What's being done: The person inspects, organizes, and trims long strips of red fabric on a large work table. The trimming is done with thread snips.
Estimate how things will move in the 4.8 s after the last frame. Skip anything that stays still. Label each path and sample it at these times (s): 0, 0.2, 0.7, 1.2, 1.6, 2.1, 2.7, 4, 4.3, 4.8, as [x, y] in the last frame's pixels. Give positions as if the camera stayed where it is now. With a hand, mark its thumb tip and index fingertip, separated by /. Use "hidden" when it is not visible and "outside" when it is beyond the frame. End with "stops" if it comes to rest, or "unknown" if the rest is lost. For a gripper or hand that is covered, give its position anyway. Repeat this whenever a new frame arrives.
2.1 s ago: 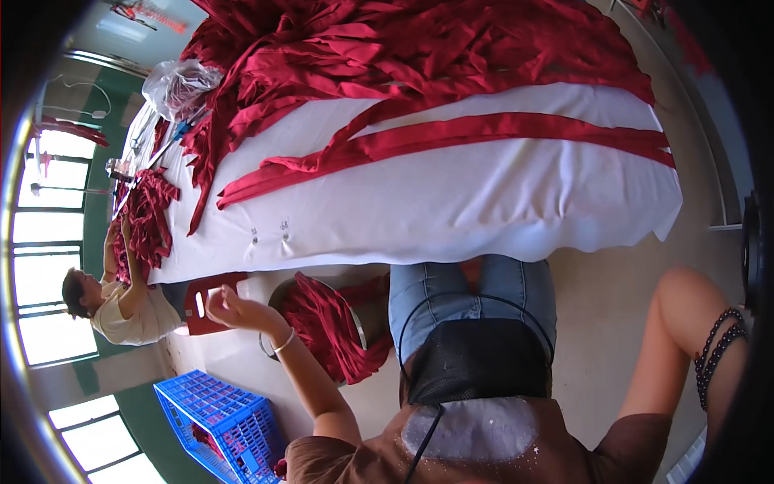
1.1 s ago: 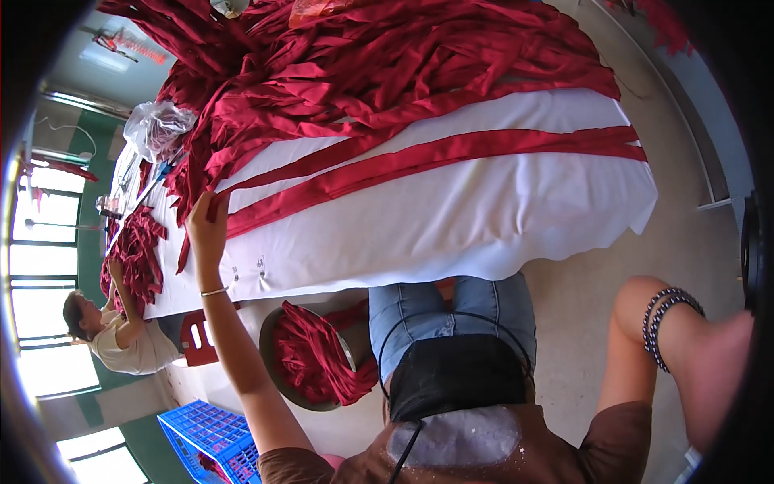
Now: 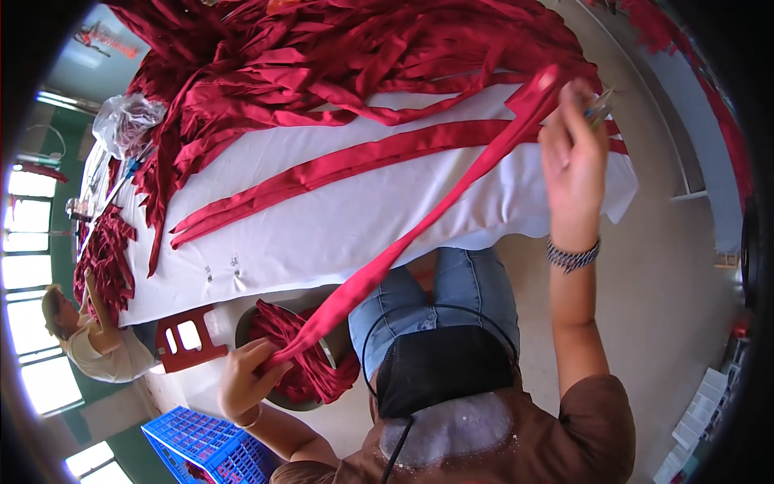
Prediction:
long red fabric strip: [484, 163] [480, 128] [458, 145] [426, 166] [427, 170] [475, 193] [441, 178] [432, 105] [436, 128] [451, 209]
thread snips: [597, 106] [608, 35] [531, 113] [496, 143] [478, 133] [572, 159] [559, 149] [509, 85] [540, 120] [551, 194]
left hand: [291, 369]/[276, 363] [338, 338]/[321, 327] [372, 313]/[358, 313] [378, 363]/[372, 353] [353, 379]/[338, 362] [232, 264]/[233, 264] [223, 236]/[217, 234] [219, 169]/[213, 167] [207, 189]/[201, 184] [150, 298]/[145, 296]
right hand: [565, 92]/[563, 86] [582, 17]/[576, 12] [496, 95]/[499, 115] [469, 144]/[467, 146] [467, 132]/[451, 121] [547, 170]/[560, 170] [541, 145]/[556, 144] [512, 90]/[521, 88] [535, 120]/[536, 110] [538, 183]/[544, 174]

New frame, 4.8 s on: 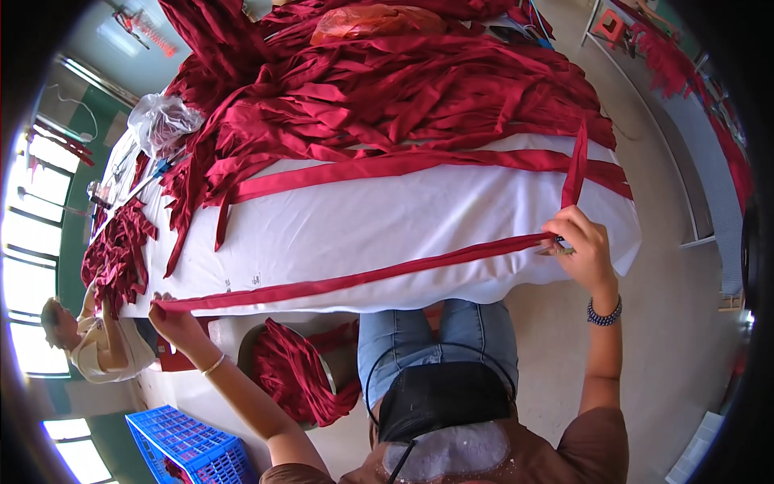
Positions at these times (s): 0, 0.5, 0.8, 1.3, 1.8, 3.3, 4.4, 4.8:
long red fabric strip: [466, 254] [494, 231] [533, 254] [569, 196] [532, 189] [455, 243] [457, 249] [456, 252]
thread snips: [559, 247] [583, 229] [616, 261] [642, 149] [599, 126] [530, 284] [484, 308] [481, 310]
left hand: [165, 297]/[159, 294] [166, 302]/[163, 297] [170, 286]/[168, 282] [373, 377]/[374, 368] [494, 255]/[493, 218] [454, 296]/[464, 291] [449, 300]/[458, 288] [448, 302]/[458, 289]
right hand: [548, 236]/[553, 228] [574, 219]/[578, 212] [604, 240]/[605, 230] [656, 103]/[637, 91] [590, 78]/[570, 66] [493, 282]/[497, 283] [471, 318]/[491, 293] [469, 321]/[487, 297]

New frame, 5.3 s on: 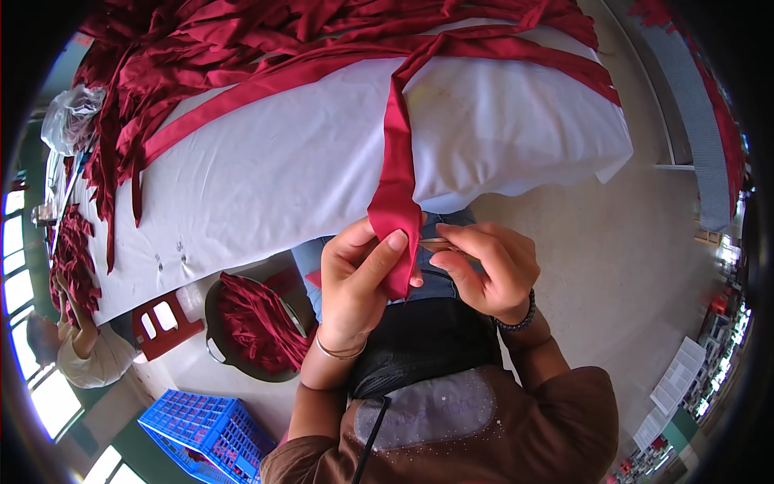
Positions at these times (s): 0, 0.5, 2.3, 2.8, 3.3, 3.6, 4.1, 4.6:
long red fabric strip: [397, 163] [398, 167] [403, 170] [394, 172] [387, 184] [378, 188] [385, 189] [367, 194]
thread snips: [440, 244] [438, 240] [430, 250] [467, 243] [464, 193] [442, 245] [437, 238] [429, 251]
left hand: [395, 236]/[408, 213] [408, 244]/[412, 220] [397, 239]/[414, 219] [386, 231]/[400, 204] [403, 242]/[407, 219] [383, 233]/[390, 208] [390, 237]/[397, 215] [380, 233]/[385, 208]
right hand: [427, 259]/[449, 223] [433, 252]/[453, 220] [420, 263]/[437, 227] [423, 282]/[440, 217] [414, 187]/[425, 179] [417, 260]/[439, 220] [418, 250]/[444, 219] [417, 264]/[438, 232]

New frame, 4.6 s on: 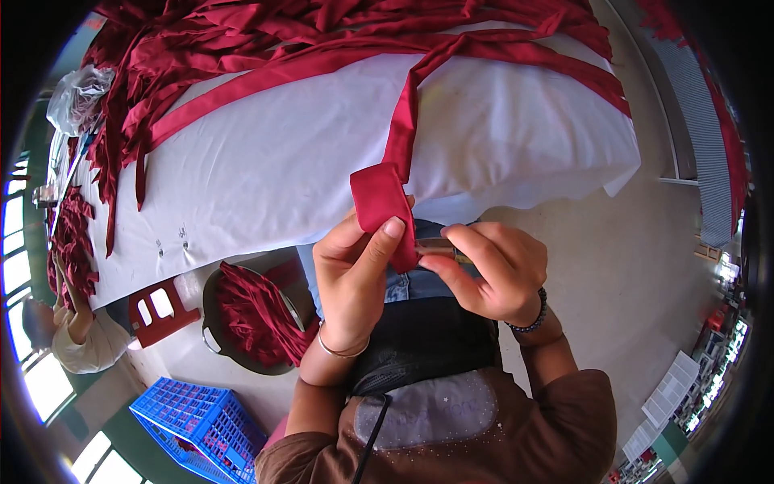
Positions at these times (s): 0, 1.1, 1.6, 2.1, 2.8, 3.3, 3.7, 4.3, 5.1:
long red fabric strip: [382, 188] [381, 189] [394, 185] [400, 187] [412, 197] [426, 153] [389, 133] [441, 129] [477, 142]
thread snips: [440, 248] [455, 252] [433, 252] [438, 253] [464, 236] [523, 137] [461, 188] [553, 84] [581, 97]
left hand: [393, 228]/[399, 203] [390, 226]/[396, 204] [391, 215]/[420, 222] [397, 223]/[417, 211] [422, 232]/[423, 216] [418, 231]/[415, 222] [369, 184]/[361, 138] [383, 196]/[396, 192] [331, 247]/[377, 216]
right hand: [427, 261]/[451, 230] [425, 264]/[452, 229] [414, 261]/[434, 232] [419, 258]/[441, 232] [413, 242]/[433, 225] [456, 132]/[461, 148] [410, 187]/[414, 101] [480, 86]/[499, 49] [553, 75]/[554, 72]

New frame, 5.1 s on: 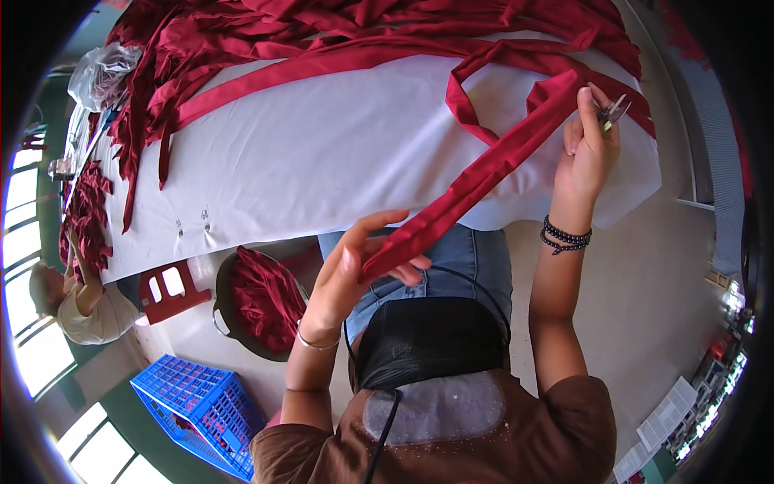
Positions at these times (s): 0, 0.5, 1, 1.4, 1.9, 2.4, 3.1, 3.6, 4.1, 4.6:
long red fabric strip: [508, 151] [505, 145] [406, 186] [408, 208] [489, 206] [513, 191] [520, 187] [516, 189] [519, 234] [494, 246]
thread snips: [610, 115] [600, 116] [407, 318] [425, 344] [545, 177] [582, 159] [509, 281] [586, 176] [534, 272] [509, 289]
left hand: [360, 243]/[403, 215] [344, 299]/[336, 282] [311, 261]/[348, 255] [404, 245]/[399, 229] [417, 295]/[419, 303] [394, 290]/[397, 287] [514, 194]/[499, 208] [444, 226]/[437, 249] [495, 275]/[487, 241] [456, 227]/[469, 252]
right hand: [584, 91]/[585, 87] [569, 98]/[573, 88] [374, 355]/[378, 317] [406, 370]/[409, 347] [515, 166]/[496, 155] [545, 141]/[543, 163] [474, 281]/[477, 281] [564, 154]/[554, 173] [492, 260]/[501, 271] [481, 273]/[482, 283]

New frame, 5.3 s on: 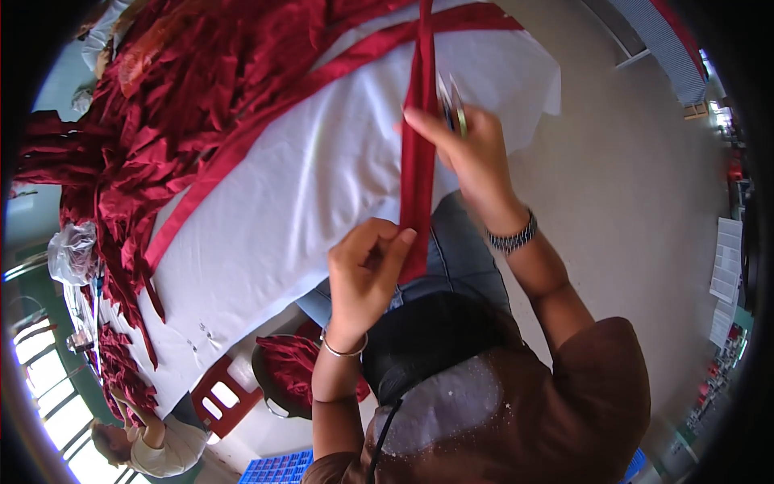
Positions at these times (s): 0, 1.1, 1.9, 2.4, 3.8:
long red fabric strip: [417, 194] [363, 214] [370, 211] [351, 207] [337, 217]
thread snips: [452, 109] [402, 267] [412, 193] [416, 219] [423, 245]
left hand: [406, 235]/[396, 246] [364, 255]/[356, 247] [347, 264]/[343, 242] [352, 236]/[347, 219] [347, 233]/[325, 205]
right hand: [414, 118]/[413, 126] [375, 274]/[371, 270] [380, 221]/[378, 219] [379, 240]/[377, 232] [388, 251]/[381, 242]

